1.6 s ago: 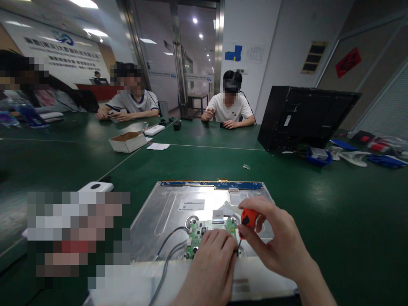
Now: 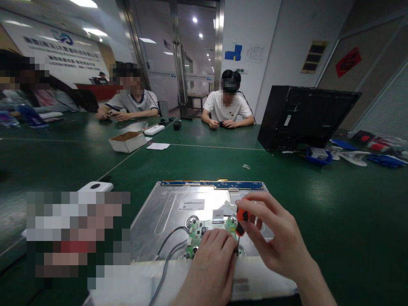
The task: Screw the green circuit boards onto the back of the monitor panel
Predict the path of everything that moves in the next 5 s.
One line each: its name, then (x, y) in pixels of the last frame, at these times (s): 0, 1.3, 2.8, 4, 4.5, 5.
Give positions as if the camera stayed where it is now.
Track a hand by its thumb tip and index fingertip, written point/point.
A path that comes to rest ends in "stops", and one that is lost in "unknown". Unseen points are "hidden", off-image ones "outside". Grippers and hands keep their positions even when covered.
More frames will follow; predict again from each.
right hand: (248, 221)/(235, 208) (243, 228)/(239, 209) (243, 224)/(239, 207) (247, 230)/(243, 204) (242, 230)/(242, 212) (252, 230)/(243, 206)

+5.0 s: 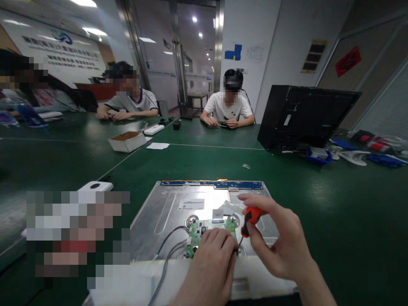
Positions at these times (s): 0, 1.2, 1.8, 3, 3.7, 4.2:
right hand: (252, 229)/(243, 205) (243, 227)/(239, 213) (242, 229)/(236, 215) (250, 224)/(236, 208) (251, 227)/(243, 210) (244, 225)/(239, 214)

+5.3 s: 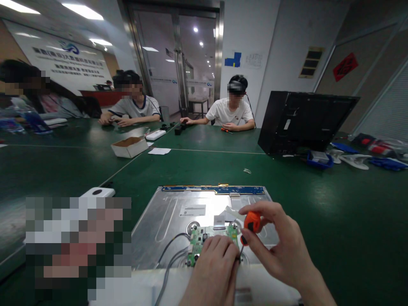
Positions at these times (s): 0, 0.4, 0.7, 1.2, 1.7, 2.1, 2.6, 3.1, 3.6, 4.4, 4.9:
right hand: (247, 230)/(245, 213) (249, 231)/(242, 215) (249, 231)/(242, 211) (250, 229)/(236, 212) (249, 229)/(245, 209) (247, 230)/(243, 213) (245, 231)/(244, 213) (249, 229)/(240, 212) (247, 230)/(249, 214) (245, 232)/(242, 214) (252, 234)/(244, 208)

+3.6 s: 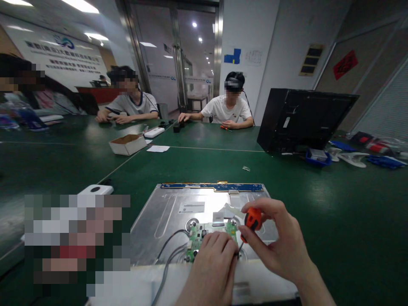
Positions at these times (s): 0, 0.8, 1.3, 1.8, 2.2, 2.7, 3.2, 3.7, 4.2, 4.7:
orange and black screwdriver: (251, 224) (246, 224) (248, 223) (248, 224) (242, 223) (246, 224) (248, 223) (246, 223) (250, 224) (244, 223)
right hand: (245, 227)/(248, 211) (244, 228)/(241, 211) (251, 230)/(243, 205) (242, 231)/(245, 211) (246, 227)/(235, 210) (243, 226)/(243, 212) (243, 228)/(244, 210) (247, 226)/(242, 209) (245, 227)/(247, 210) (249, 227)/(239, 212)

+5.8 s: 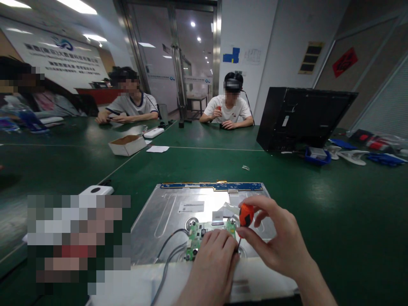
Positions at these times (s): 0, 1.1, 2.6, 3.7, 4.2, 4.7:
orange and black screwdriver: (245, 221) (247, 223) (252, 223) (265, 210) (261, 223) (275, 214)
silver monitor panel with green circuit board: (204, 235) (204, 235) (204, 235) (207, 236) (213, 233) (246, 225)
left hand: (231, 254)/(240, 252) (230, 254)/(239, 254) (231, 255)/(238, 256) (151, 251)/(155, 229) unknown
right hand: (242, 227)/(242, 206) (243, 226)/(244, 210) (247, 224)/(248, 208) (253, 207)/(249, 201) (254, 220)/(249, 218) (269, 210)/(267, 215)

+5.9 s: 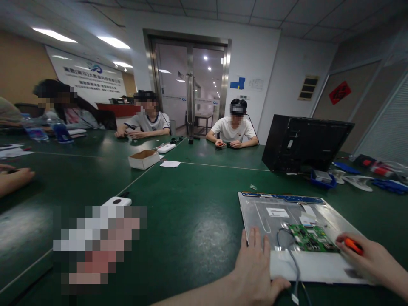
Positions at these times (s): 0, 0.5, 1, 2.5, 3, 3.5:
orange and black screwdriver: hidden (353, 254) (344, 230) (359, 244) (355, 243) (356, 243)
silver monitor panel with green circuit board: (302, 231) (302, 231) (306, 231) (324, 227) (326, 227) (328, 227)
left hand: (296, 285)/(267, 237) (299, 285)/(268, 238) (301, 279)/(274, 236) (331, 272)/(302, 239) (327, 272)/(304, 241) (325, 291)/(310, 251)

